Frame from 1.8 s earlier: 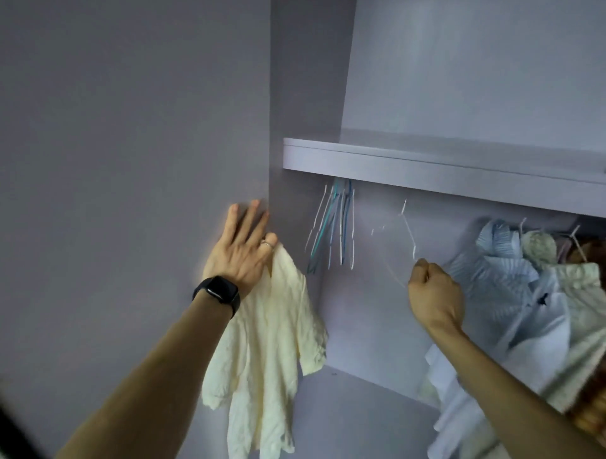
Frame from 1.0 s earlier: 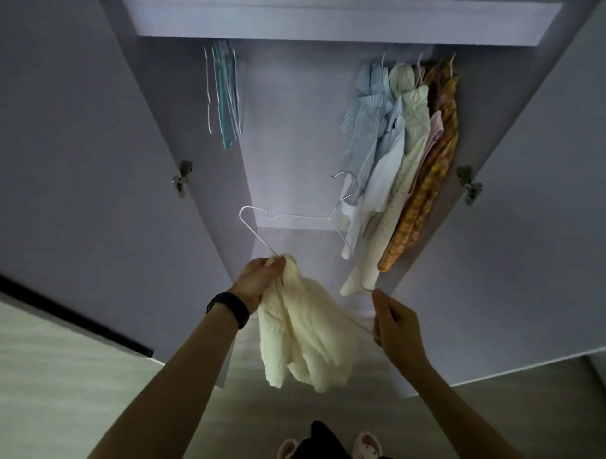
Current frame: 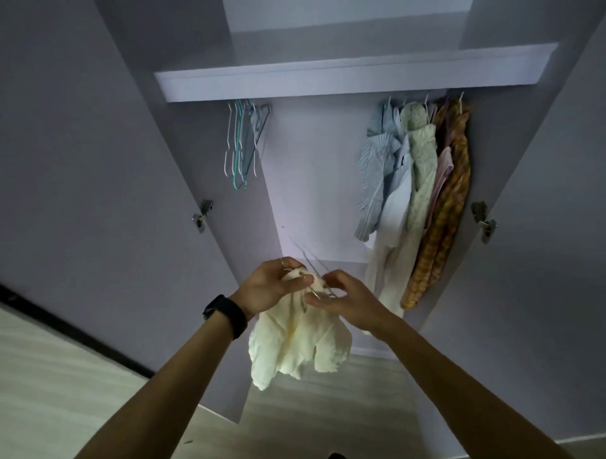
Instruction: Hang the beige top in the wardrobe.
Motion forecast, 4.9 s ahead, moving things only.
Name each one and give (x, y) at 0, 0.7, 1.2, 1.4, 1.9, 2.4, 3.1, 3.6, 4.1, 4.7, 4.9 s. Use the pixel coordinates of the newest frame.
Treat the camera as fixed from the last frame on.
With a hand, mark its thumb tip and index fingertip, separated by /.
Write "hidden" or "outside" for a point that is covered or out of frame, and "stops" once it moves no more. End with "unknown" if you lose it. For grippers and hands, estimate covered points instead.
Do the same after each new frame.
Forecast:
beige top with brown ornaments: (298, 333) (317, 320) (275, 303) (278, 299) (289, 282) (309, 294) (314, 287) (317, 294) (304, 297) (299, 291) (300, 299)
white wire hanger: (317, 270) (372, 244) (373, 203) (346, 178) (347, 236) (331, 194) (314, 202) (308, 186) (299, 191) (301, 196) (294, 207)
left hand: (313, 278)/(308, 276) (269, 273)/(268, 285) (303, 228)/(293, 243) (300, 216)/(289, 232) (235, 162)/(239, 171) (257, 187)/(256, 198) (264, 197)/(260, 202) (278, 189)/(277, 199) (289, 174)/(282, 188) (292, 180)/(290, 197) (284, 189)/(280, 206)
right hand: (306, 295)/(315, 287) (375, 264)/(375, 259) (399, 204)/(408, 223) (379, 190)/(384, 195) (352, 225)/(364, 240) (337, 180)/(349, 189) (319, 184)/(335, 191) (319, 160)/(320, 174) (368, 195)/(366, 213) (353, 207)/(354, 214) (344, 224)/(348, 233)

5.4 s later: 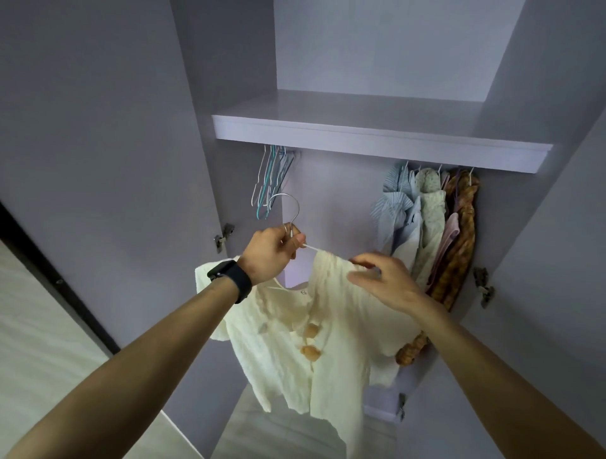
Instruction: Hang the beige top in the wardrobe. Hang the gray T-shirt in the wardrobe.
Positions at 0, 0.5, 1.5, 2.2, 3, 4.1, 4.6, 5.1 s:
beige top with brown ornaments: (312, 341) (279, 332) (350, 305) (353, 253) (358, 238) (359, 256) stops
white wire hanger: (305, 250) (299, 248) (344, 212) (367, 198) (376, 175) hidden hidden hidden
left hand: (300, 234)/(299, 248) (294, 232)/(287, 245) (304, 193)/(307, 159) (315, 150)/(310, 125) (313, 149)/(307, 124) (430, 371)/(452, 350) outside unknown
right hand: (347, 275)/(348, 266) (356, 285)/(359, 261) (354, 238)/(359, 247) (369, 219)/(370, 226) (369, 202)/(383, 196) (472, 422)/(482, 413) outside unknown

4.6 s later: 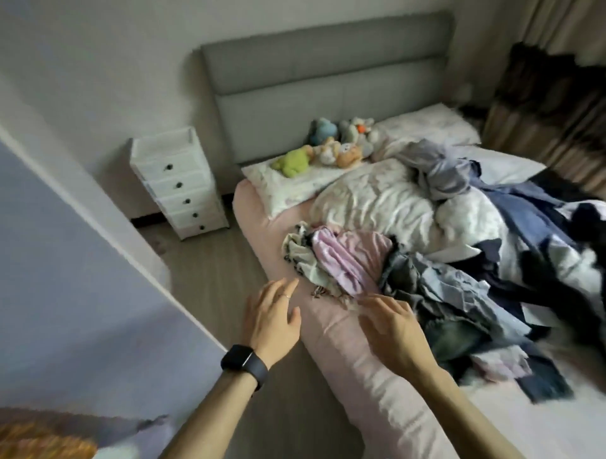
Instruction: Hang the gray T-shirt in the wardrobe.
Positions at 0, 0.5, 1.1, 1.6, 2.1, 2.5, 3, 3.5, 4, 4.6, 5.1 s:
gray T-shirt with dog print: (459, 295) (459, 295) (459, 295) (464, 298) (458, 255) (518, 243) (476, 277) (375, 294) (291, 397) outside outside
left hand: (295, 306)/(294, 278) (427, 292)/(429, 271) (406, 279)/(406, 265) (396, 288)/(400, 270) (416, 262)/(413, 246) (475, 232)/(489, 201) (421, 247)/(410, 247) (343, 292)/(334, 290) (258, 299)/(248, 304) outside outside
right hand: (360, 319)/(356, 304) (520, 326)/(520, 312) (444, 278)/(448, 273) (422, 284)/(422, 286) (494, 234)/(488, 237) (558, 180)/(551, 185) (525, 211)/(521, 212) (390, 229)/(389, 235) (278, 283)/(280, 291) (179, 382)/(174, 386) outside/(73, 450)

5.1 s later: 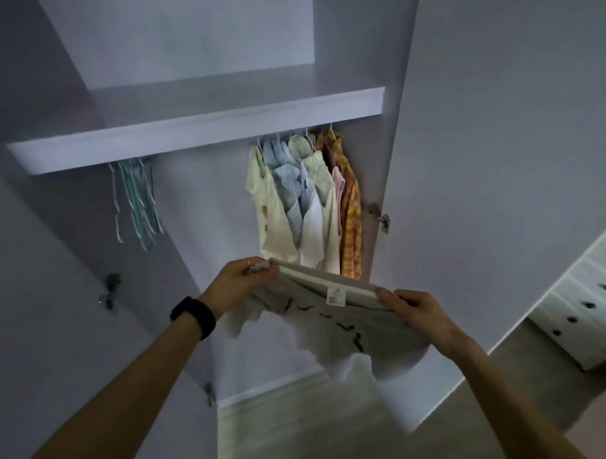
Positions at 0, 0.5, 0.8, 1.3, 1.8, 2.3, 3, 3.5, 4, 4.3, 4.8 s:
gray T-shirt with dog print: (327, 322) (263, 344) (226, 339) (178, 340) (141, 320) (105, 296) (104, 310) (102, 309) (199, 374) (240, 444) (196, 429)
white wire hanger: hidden hidden hidden hidden hidden (144, 193) (153, 186) (181, 205) (188, 286) (203, 335) (192, 353)
left hand: (277, 270)/(271, 283) (190, 277)/(188, 279) (172, 272)/(166, 271) (190, 274)/(191, 263) (126, 256)/(127, 250) (52, 261)/(58, 235) (65, 257)/(62, 227) (78, 248)/(75, 237) (174, 321)/(178, 317) (197, 357)/(202, 361) (180, 365)/(186, 374)
right hand: (379, 291)/(387, 318) (322, 269)/(319, 263) (288, 258)/(282, 252) (198, 273)/(196, 264) (179, 252)/(175, 251) (152, 216)/(168, 202) (164, 197)/(173, 205) (209, 221)/(210, 243) (277, 298)/(294, 333) (292, 362)/(307, 393) (264, 367)/(289, 382)

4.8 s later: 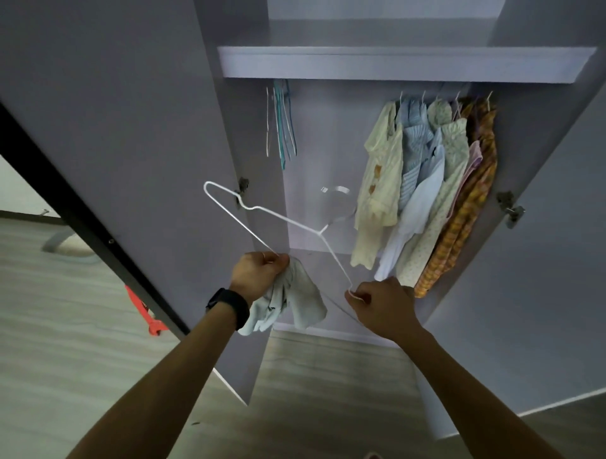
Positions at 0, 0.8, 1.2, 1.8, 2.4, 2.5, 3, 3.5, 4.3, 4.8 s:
gray T-shirt with dog print: (287, 301) (311, 330) (312, 295) (312, 320) (272, 274) (276, 261) (315, 243) (313, 250) (349, 261) (296, 262)
white wire hanger: (298, 248) (349, 253) (334, 249) (383, 269) (400, 188) (397, 159) (347, 160) (371, 188) (354, 174) (324, 182)
left hand: (286, 254)/(287, 263) (311, 260)/(309, 265) (295, 261)/(298, 261) (277, 271)/(275, 279) (316, 202)/(313, 213) (317, 192)/(314, 203) (299, 139)/(304, 149) (259, 135)/(261, 142) (311, 166)/(311, 172) (279, 179)/(280, 186)
right hand: (347, 287)/(364, 308) (337, 256)/(351, 259) (334, 252)/(336, 258) (378, 254)/(378, 266) (431, 183)/(429, 199) (429, 165)/(432, 173) (378, 167)/(380, 183) (390, 180)/(391, 197) (350, 150)/(359, 169) (358, 189)/(368, 207)

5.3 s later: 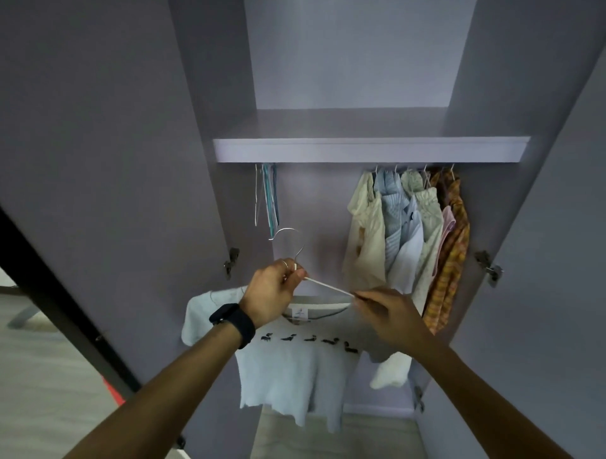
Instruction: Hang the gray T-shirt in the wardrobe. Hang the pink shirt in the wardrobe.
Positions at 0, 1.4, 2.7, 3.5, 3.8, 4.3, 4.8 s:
gray T-shirt with dog print: (295, 355) (357, 300) (351, 221) (379, 194) hidden hidden hidden
white wire hanger: (308, 284) (343, 249) (358, 185) hidden hidden hidden hidden
left hand: (301, 270)/(303, 278) (302, 180)/(299, 146) (303, 162)/(298, 136) (448, 321)/(457, 296) outside outside outside
right hand: (357, 302)/(352, 293) (359, 256)/(356, 260) (365, 191)/(369, 186) (530, 369)/(532, 351) outside unknown

